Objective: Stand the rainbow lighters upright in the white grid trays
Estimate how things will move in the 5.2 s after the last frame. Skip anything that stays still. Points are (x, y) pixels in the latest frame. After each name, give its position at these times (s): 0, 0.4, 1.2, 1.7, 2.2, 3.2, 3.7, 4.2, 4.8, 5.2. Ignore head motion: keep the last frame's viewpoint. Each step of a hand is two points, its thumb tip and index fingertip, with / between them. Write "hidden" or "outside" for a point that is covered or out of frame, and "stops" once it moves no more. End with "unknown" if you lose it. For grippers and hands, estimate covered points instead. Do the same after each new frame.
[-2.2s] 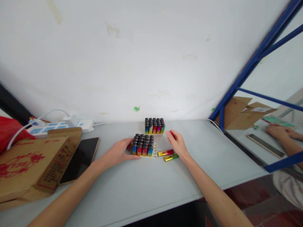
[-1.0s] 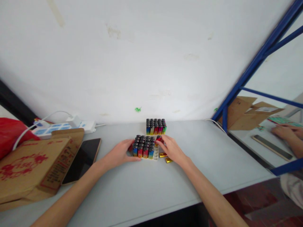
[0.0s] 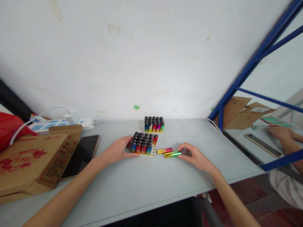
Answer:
green and gold lighter: (172, 154) (172, 127) (169, 133) (166, 132) (158, 141) (155, 141) (155, 141) (155, 141) (155, 141) hidden
pink-red and gold lighter: (164, 150) (164, 150) (164, 150) (164, 150) (164, 150) (164, 145) (168, 134) (167, 135) (162, 141) (156, 143)
right hand: (178, 155)/(178, 152) (172, 121)/(169, 119) (161, 130)/(167, 139) (161, 130)/(164, 137) (154, 140)/(156, 141) (167, 145)/(168, 142) (166, 128)/(164, 130) (160, 133)/(166, 142) (161, 135)/(158, 138) (156, 142)/(155, 141)

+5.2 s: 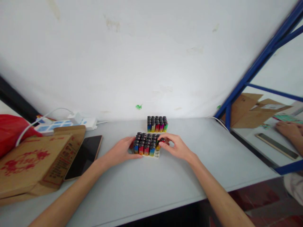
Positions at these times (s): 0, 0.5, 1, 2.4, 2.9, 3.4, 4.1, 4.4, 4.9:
white grid tray for lighters: (147, 146) (146, 146) (154, 140) stops
white grid tray for lighters: (157, 126) (157, 126) (157, 126) (154, 126) (154, 126) (153, 124) (153, 124) (154, 124) (164, 127)
pink-red and gold lighter: (160, 144) (158, 144) (166, 138) stops
left hand: (143, 156)/(140, 144) (143, 156)/(140, 143) (151, 147)/(146, 137) (145, 123)/(146, 122) (146, 123)/(148, 119) (140, 125)/(143, 123) unknown
right hand: (159, 143)/(158, 142) (161, 141)/(162, 139) (177, 127)/(184, 137) (161, 122)/(158, 118) (162, 119)/(157, 119) (170, 118)/(165, 117) (166, 128)/(163, 125) (154, 116)/(154, 118) (155, 118)/(159, 121)

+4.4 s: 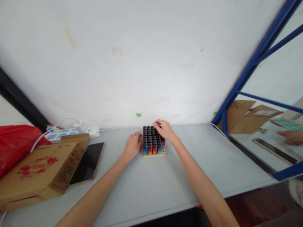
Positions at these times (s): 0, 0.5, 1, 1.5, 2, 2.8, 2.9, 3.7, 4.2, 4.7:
white grid tray for lighters: (154, 148) (154, 148) (152, 144) (136, 136) stops
white grid tray for lighters: (152, 131) (162, 134) (175, 138) (172, 140) (158, 146) (154, 144) stops
handful of rainbow lighters: hidden hidden hidden hidden hidden (159, 141) (160, 142) (171, 136) stops
left hand: (141, 139)/(144, 138) (140, 133)/(143, 133) (155, 146)/(152, 134) (138, 137)/(135, 126) (160, 158)/(154, 135) (162, 154)/(151, 131) (162, 154)/(153, 131) stops
right hand: (152, 124)/(152, 125) (154, 125)/(158, 128) (165, 130)/(167, 129) (163, 136)/(167, 129) (158, 131)/(160, 137) (157, 134)/(157, 134) (159, 134)/(158, 134) (170, 128)/(171, 135) (169, 130)/(171, 136) (168, 132)/(170, 135)

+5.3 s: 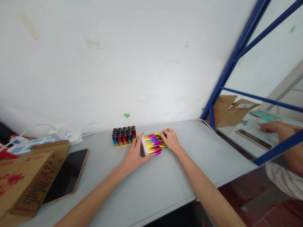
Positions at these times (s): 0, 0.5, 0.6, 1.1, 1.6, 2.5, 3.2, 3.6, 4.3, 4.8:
right hand: (161, 133)/(160, 135) (161, 133)/(159, 134) (161, 132)/(159, 134) (163, 134)/(160, 134) (149, 138)/(144, 135) (156, 133)/(153, 137) (159, 132)/(158, 136) (156, 135)/(155, 135) (156, 134)/(156, 135) (147, 142)/(143, 140)

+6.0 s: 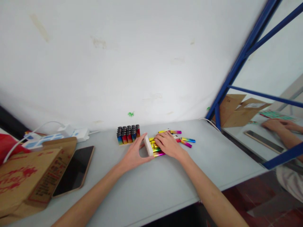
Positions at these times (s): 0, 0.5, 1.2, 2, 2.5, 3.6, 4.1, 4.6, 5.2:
white grid tray for lighters: (128, 136) (128, 136) (128, 136) (128, 136) (130, 135) (135, 143) (142, 141) (142, 143) (143, 144)
white grid tray for lighters: (148, 146) (146, 146) (148, 133) (157, 126) stops
left hand: (152, 157)/(147, 133) (150, 157)/(147, 133) (152, 140)/(147, 123) (153, 130)/(154, 125) (135, 139)/(137, 134) (145, 152)/(133, 129) (149, 149)/(140, 126) (150, 152)/(140, 128) (150, 152)/(142, 129)
right hand: (155, 140)/(153, 141) (151, 145)/(149, 145) (163, 132)/(161, 129) (161, 133)/(160, 133) (152, 131)/(150, 127) (137, 131)/(146, 136) (149, 126)/(151, 126) (141, 131)/(143, 132) (146, 132)/(147, 133)

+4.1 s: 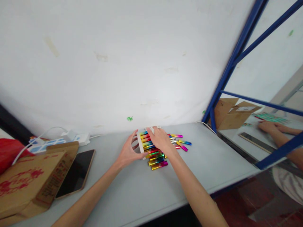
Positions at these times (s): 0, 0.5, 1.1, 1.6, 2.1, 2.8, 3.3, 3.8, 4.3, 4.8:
left hand: (147, 152)/(138, 129) (148, 154)/(138, 131) (148, 154)/(140, 133) (148, 155)/(141, 135) (149, 155)/(141, 135) (148, 155)/(141, 135) (149, 156)/(143, 136) stops
right hand: (147, 129)/(149, 129) (139, 135)/(142, 135) (145, 135)/(145, 137) (149, 134)/(150, 137) (149, 134)/(150, 136) (155, 134)/(154, 138) (160, 134)/(160, 138) (160, 134)/(161, 137) (144, 144)/(142, 142) (154, 137)/(154, 139)

